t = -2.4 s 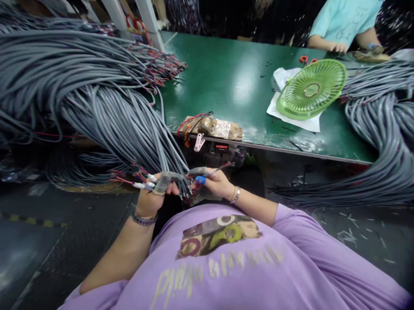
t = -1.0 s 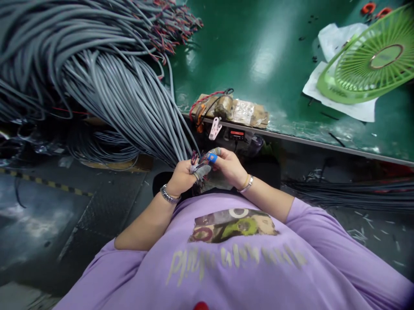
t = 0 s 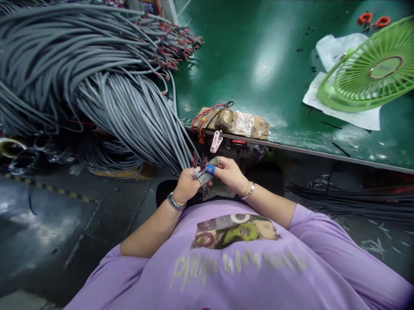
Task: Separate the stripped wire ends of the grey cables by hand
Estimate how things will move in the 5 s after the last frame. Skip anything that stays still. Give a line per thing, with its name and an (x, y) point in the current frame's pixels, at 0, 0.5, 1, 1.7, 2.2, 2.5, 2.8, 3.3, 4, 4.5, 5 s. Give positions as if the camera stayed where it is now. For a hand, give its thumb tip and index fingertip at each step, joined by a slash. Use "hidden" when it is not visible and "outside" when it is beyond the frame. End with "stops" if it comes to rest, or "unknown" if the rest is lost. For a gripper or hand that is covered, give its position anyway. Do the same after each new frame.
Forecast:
bunch of grey cables with stripped ends: (199, 170) (192, 169) (193, 169) (195, 169) (191, 169) (194, 163) (192, 160) (192, 160) (194, 165) (193, 163) (196, 162)
left hand: (214, 178)/(210, 181) (207, 169)/(207, 177) (207, 170)/(207, 177) (207, 170)/(207, 177) (205, 169)/(204, 175) (211, 167)/(210, 173) (209, 162)/(208, 168) (210, 164)/(207, 170) (211, 167)/(209, 173) (211, 162)/(210, 168) (213, 160)/(210, 168)
right hand: (204, 168)/(209, 168) (207, 166)/(211, 167) (207, 166)/(213, 168) (206, 165)/(210, 167) (223, 152)/(216, 160) (221, 139)/(212, 151) (224, 136)/(210, 149) (224, 128)/(211, 140) (229, 128)/(210, 144) (221, 132)/(212, 143) (219, 131)/(213, 139)

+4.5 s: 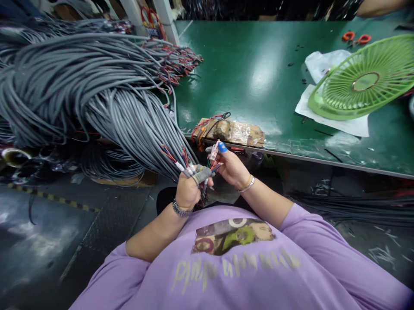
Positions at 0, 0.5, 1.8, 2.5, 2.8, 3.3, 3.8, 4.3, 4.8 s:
bunch of grey cables with stripped ends: (193, 171) (195, 169) (196, 170) (194, 174) (194, 171) (196, 170) (195, 177) (201, 176) (199, 181)
left hand: (210, 169)/(209, 175) (212, 167)/(209, 175) (211, 168)/(211, 175) (208, 171)/(209, 178) (209, 167)/(210, 175) (210, 168)/(210, 174) (208, 176)/(209, 182) (217, 184)/(211, 186) (214, 186)/(211, 187)
right hand: (219, 141)/(211, 151) (218, 140)/(212, 148) (222, 135)/(211, 149) (222, 139)/(209, 148) (222, 140)/(212, 151) (220, 135)/(211, 148) (220, 159)/(212, 167) (209, 175)/(210, 173) (208, 177)/(211, 176)

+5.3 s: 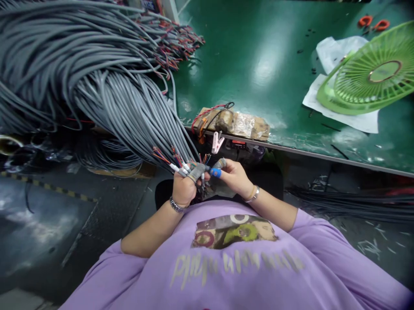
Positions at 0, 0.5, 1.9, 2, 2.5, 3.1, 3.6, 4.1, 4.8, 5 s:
bunch of grey cables with stripped ends: (191, 169) (191, 172) (196, 162) (195, 164) (195, 162) (194, 168) (197, 164) (197, 161) (195, 162) (192, 168)
left hand: (204, 165)/(203, 170) (204, 168)/(205, 173) (214, 161)/(212, 170) (213, 163)/(211, 170) (215, 161)/(212, 168) (211, 164)/(210, 168) (214, 161)/(211, 164) (215, 160)/(211, 165) (212, 160)/(210, 165) (208, 164)/(208, 169)
right hand: (211, 173)/(216, 173) (207, 164)/(208, 165) (225, 128)/(210, 141) (224, 128)/(211, 140) (224, 128)/(211, 141) (222, 132)/(212, 142) (223, 126)/(211, 140) (223, 128)/(211, 141) (226, 129)/(211, 141) (226, 130)/(210, 143)

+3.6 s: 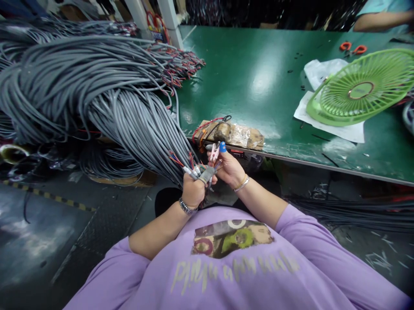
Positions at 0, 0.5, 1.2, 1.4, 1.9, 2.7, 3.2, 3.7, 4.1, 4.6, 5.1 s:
bunch of grey cables with stripped ends: (197, 171) (198, 169) (196, 169) (193, 175) (195, 171) (194, 172) (196, 170) (197, 170) (190, 177) (194, 171) (192, 177)
left hand: (213, 169)/(210, 172) (214, 168)/(211, 173) (211, 168)/(210, 173) (208, 172)/(207, 177) (210, 168)/(209, 173) (209, 170)/(208, 174) (211, 167)/(208, 172) (212, 168)/(208, 174) (203, 175)/(202, 180) (209, 168)/(207, 174) (206, 172)/(206, 178)
right hand: (222, 137)/(210, 149) (221, 139)/(210, 150) (224, 140)/(211, 151) (224, 140)/(210, 152) (222, 144)/(212, 154) (223, 141)/(211, 150) (219, 141)/(211, 153) (220, 141)/(213, 152) (221, 142)/(207, 155) (220, 140)/(210, 151) (221, 144)/(209, 161)

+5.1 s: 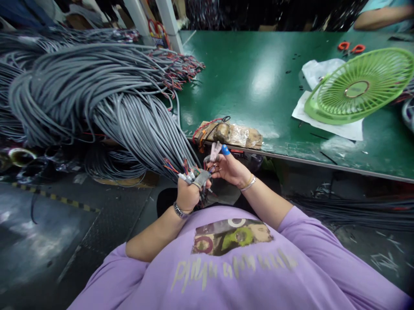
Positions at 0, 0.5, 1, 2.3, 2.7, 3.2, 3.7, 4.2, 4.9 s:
bunch of grey cables with stripped ends: (193, 176) (201, 178) (199, 178) (192, 176) (190, 175) (197, 168) (194, 175) (195, 170) (196, 172)
left hand: (206, 171)/(206, 177) (216, 186)/(212, 190) (214, 185)/(211, 185) (205, 171)/(202, 176) (204, 170)/(202, 176) (213, 167)/(211, 172) (209, 172)/(208, 176) (212, 165)/(209, 171) (212, 168)/(208, 174)
right hand: (221, 143)/(209, 161) (209, 173)/(211, 174) (206, 176)/(211, 175) (207, 169)/(212, 171) (222, 150)/(217, 159) (220, 138)/(210, 149) (224, 140)/(211, 151) (223, 141)/(212, 151) (222, 137)/(211, 150)

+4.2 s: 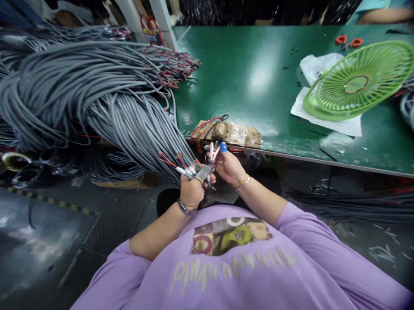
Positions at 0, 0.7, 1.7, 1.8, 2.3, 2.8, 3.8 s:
bunch of grey cables with stripped ends: (193, 171) (195, 173) (194, 171) (194, 171) (194, 180) (193, 177) (192, 177)
left hand: (211, 166)/(208, 171) (211, 168)/(208, 174) (208, 166)/(206, 170) (208, 166)/(206, 171) (206, 176)/(205, 180) stops
right hand: (221, 141)/(210, 151) (221, 136)/(209, 150) (218, 140)/(211, 149) (218, 140)/(211, 149) (213, 167)/(214, 171) (213, 174)/(212, 170) (205, 171)/(209, 171)

